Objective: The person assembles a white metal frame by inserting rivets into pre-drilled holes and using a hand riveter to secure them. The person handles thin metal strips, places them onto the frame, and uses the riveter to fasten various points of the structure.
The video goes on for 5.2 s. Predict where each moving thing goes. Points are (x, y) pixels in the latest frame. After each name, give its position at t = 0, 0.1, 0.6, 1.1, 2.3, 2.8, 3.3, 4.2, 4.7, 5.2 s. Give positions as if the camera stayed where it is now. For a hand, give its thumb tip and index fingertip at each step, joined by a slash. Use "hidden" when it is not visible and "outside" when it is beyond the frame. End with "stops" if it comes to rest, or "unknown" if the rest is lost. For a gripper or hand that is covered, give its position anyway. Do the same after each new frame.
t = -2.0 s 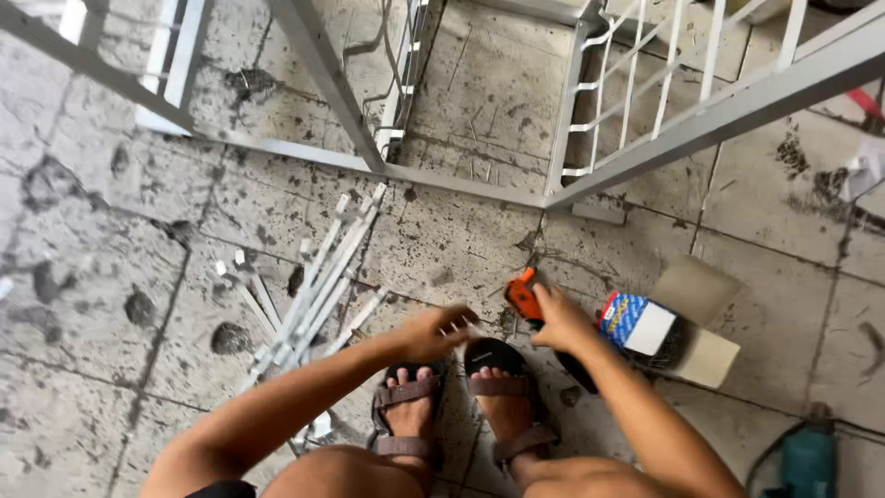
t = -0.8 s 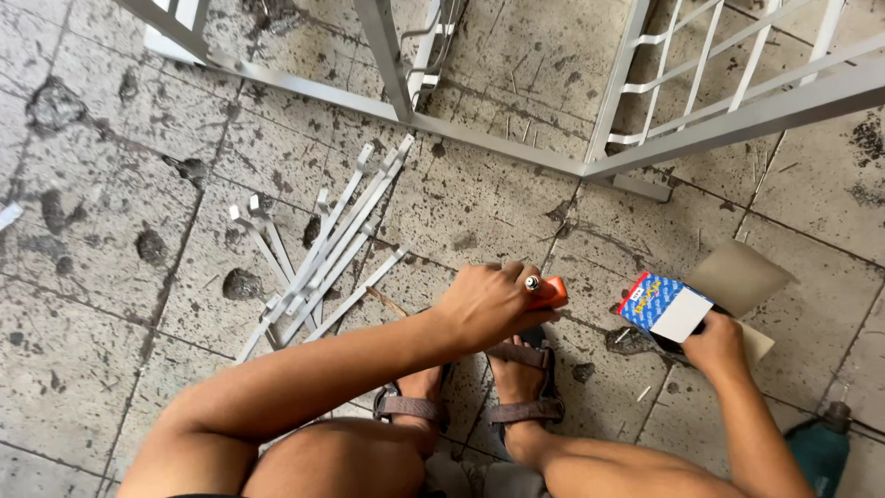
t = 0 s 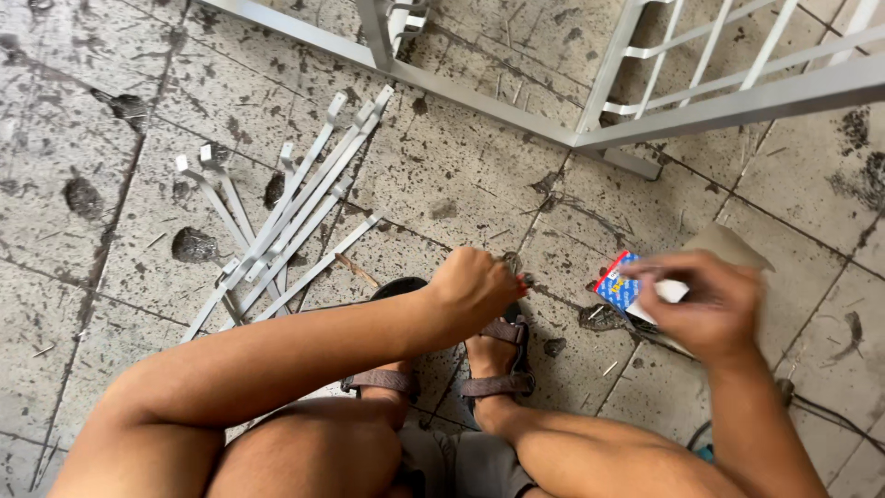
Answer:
orange hand riveter with black handles: (514, 288) (466, 301) (444, 308) (464, 303) (463, 271) (467, 270) (465, 267) (468, 142) (452, 109) (453, 107)
small silver rivet: hidden (572, 292) (538, 221) hidden (467, 263) (473, 260) (466, 258) hidden hidden hidden
left hand: (508, 305)/(478, 292) (485, 298)/(474, 308) (457, 320)/(447, 317) (452, 309)/(445, 307) (459, 295)/(435, 279) (462, 289)/(435, 278) (460, 288)/(433, 278) (480, 87)/(460, 84) outside outside
right hand: (635, 275)/(641, 269) (580, 298)/(586, 297) (524, 225)/(521, 215) (462, 146)/(465, 142) (474, 250)/(466, 256) (479, 243)/(472, 251) (475, 251)/(456, 254) (438, 242)/(433, 172) (424, 195)/(407, 149) (426, 195)/(408, 152)

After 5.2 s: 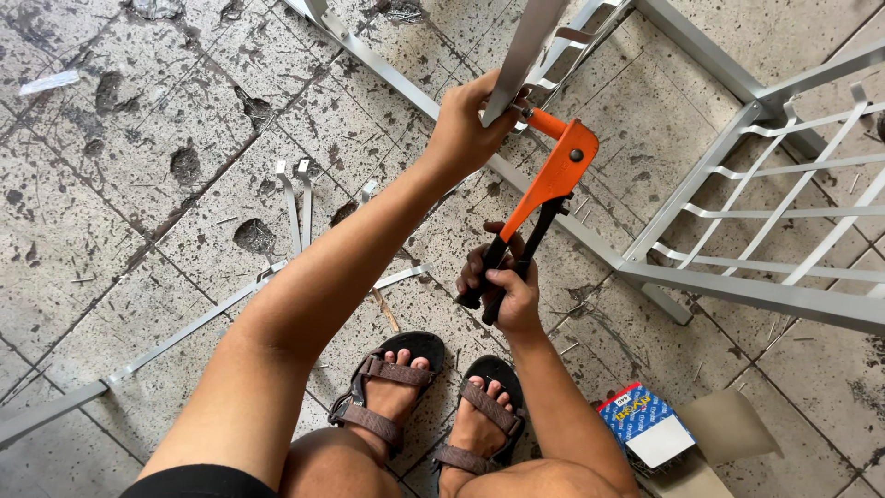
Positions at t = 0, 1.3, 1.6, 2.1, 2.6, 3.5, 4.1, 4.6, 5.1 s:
orange hand riveter with black handles: (536, 210) (533, 190) (526, 182) (525, 185) (523, 184) (523, 191) (536, 271) (507, 330) (499, 330)
left hand: (518, 110)/(522, 102) (577, 188)/(501, 85) (594, 168)/(496, 76) (593, 169)/(501, 80) (596, 170)/(507, 71) (591, 171)/(500, 75) (547, 329)/(541, 265) (521, 330)/(531, 326) (522, 328)/(510, 327)
right hand: (489, 272)/(486, 231) (482, 287)/(469, 249) (444, 263)/(436, 227) (453, 252)/(466, 246) (460, 248)/(466, 228) (480, 254)/(461, 239) (464, 331)/(465, 302) (634, 458)/(647, 447) (649, 464)/(653, 463)

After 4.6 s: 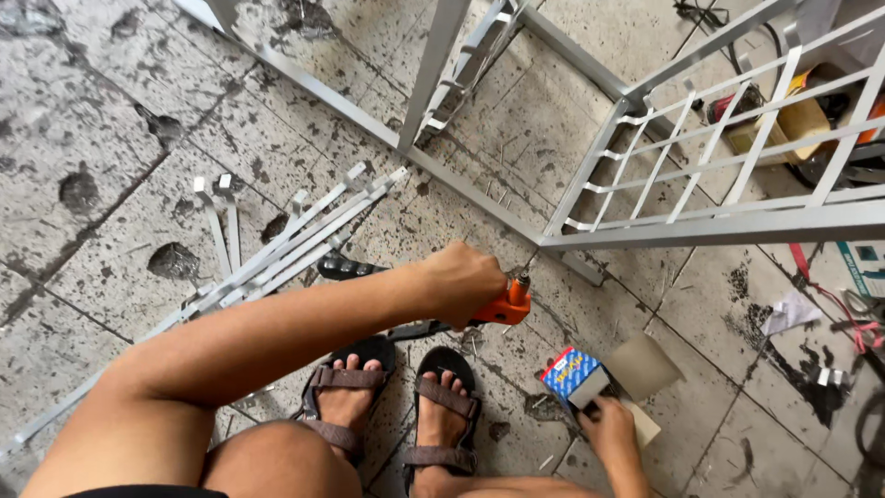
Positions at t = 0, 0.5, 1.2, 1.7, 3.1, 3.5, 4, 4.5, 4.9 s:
orange hand riveter with black handles: (456, 304) (450, 305) (456, 331) (444, 316) (489, 164) (485, 163) (471, 163) stops
small silver rivet: hidden hidden (520, 305) (501, 302) (452, 67) hidden hidden hidden hidden
left hand: (469, 302)/(477, 297) (470, 300)/(459, 301) (469, 328)/(458, 332) (444, 329)/(443, 319) (458, 108)/(430, 65) outside/(498, 45) outside/(503, 39) outside/(510, 34) outside/(514, 31)
right hand: (580, 414)/(589, 402) (592, 414)/(596, 414) (510, 318)/(527, 280) (503, 328)/(488, 283) (513, 232)/(435, 206) (498, 224)/(426, 213) (467, 219)/(409, 206) (463, 218)/(408, 205) (459, 217)/(408, 204)

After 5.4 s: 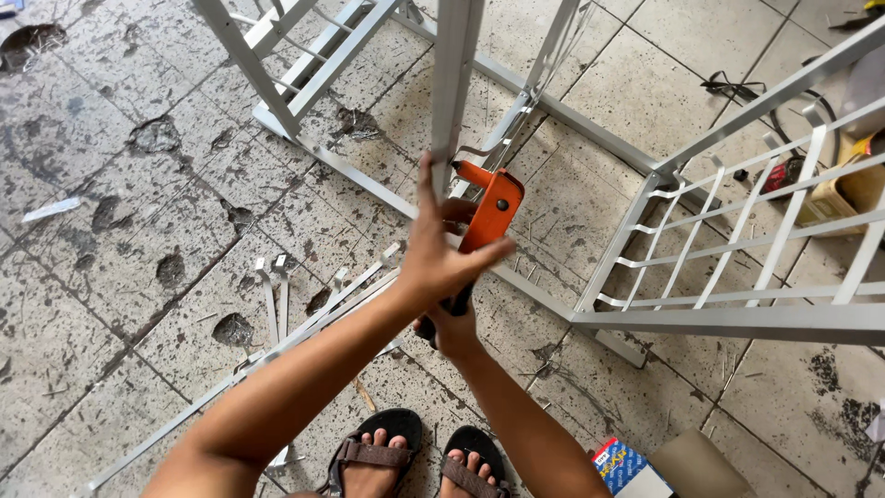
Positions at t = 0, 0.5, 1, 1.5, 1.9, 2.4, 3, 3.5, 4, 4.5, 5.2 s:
orange hand riveter with black handles: (477, 241) (478, 237) (484, 236) (484, 231) (479, 233) (475, 230) (503, 346) (481, 397) (481, 391) (486, 403) (486, 398)
small silver rivet: hidden hidden hidden hidden hidden hidden hidden hidden outside (523, 415) (512, 406)
left hand: (513, 251)/(427, 155) (516, 218)/(439, 157) (527, 214)/(444, 157) (535, 212)/(448, 151) (532, 207)/(447, 152) (521, 213)/(438, 154) (498, 390)/(482, 344) (503, 391)/(487, 394) (486, 378)/(482, 393) (503, 412)/(494, 410) (493, 401)/(493, 402)
right hand: (428, 308)/(426, 302) (422, 324)/(419, 291) (444, 329)/(432, 292) (468, 336)/(466, 288) (419, 288)/(433, 272) (435, 316)/(434, 296) (451, 406)/(443, 392) outside/(634, 489) outside (542, 406)/(539, 407) (521, 404)/(514, 397)

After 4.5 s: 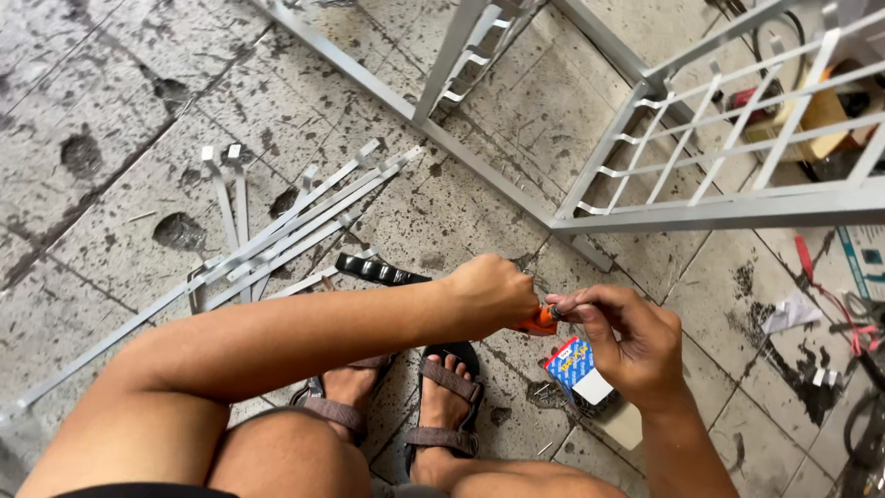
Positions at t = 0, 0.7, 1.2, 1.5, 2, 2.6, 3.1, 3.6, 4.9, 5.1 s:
orange hand riveter with black handles: (487, 307) (487, 302) (529, 225) (500, 300) (484, 296) stops
thin white metal strip with bent ends: (301, 285) (301, 285) (301, 285) (270, 294) (323, 283) (461, 91) outside outside outside outside
left hand: (509, 314)/(500, 313) (499, 305)/(500, 305) (537, 236)/(537, 215) (294, 304)/(289, 270) (347, 279)/(347, 275) (309, 193)/(329, 168) (402, 24)/outside (470, 67)/outside outside outside
right hand: (582, 302)/(577, 303) (555, 301)/(549, 295) (477, 318)/(477, 259) (485, 335)/(515, 306) (504, 306)/(493, 276) outside outside outside outside outside

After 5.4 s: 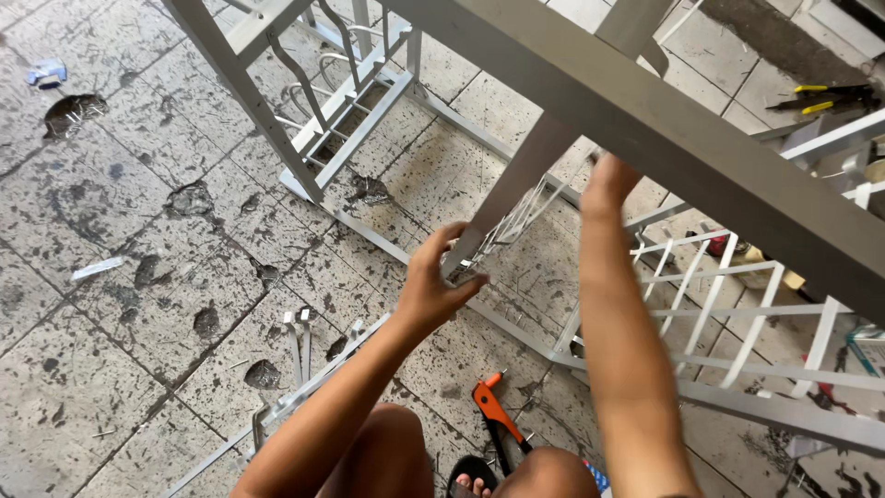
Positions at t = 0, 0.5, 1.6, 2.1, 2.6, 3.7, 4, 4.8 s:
orange hand riveter with black handles: (498, 421) (498, 421) (514, 341) (486, 324) (487, 322) (484, 309) stops
thin white metal strip with bent ends: (530, 217) (532, 175) (532, 175) (532, 182) (537, 176) (539, 164) (531, 165) (531, 158)
left hand: (482, 276)/(468, 228) (391, 361)/(377, 335) (483, 267)/(490, 260) (483, 257)/(484, 252) (480, 262)/(482, 257) (486, 261)/(481, 262) (488, 261)/(478, 263) (499, 268)/(490, 269)
right hand: (582, 144)/(567, 145) (571, 378)/(563, 371) (522, 361)/(516, 333) (498, 337)/(491, 328) (504, 330)/(487, 311) (501, 319)/(491, 307) (498, 310)/(487, 306) (500, 318)/(487, 322)

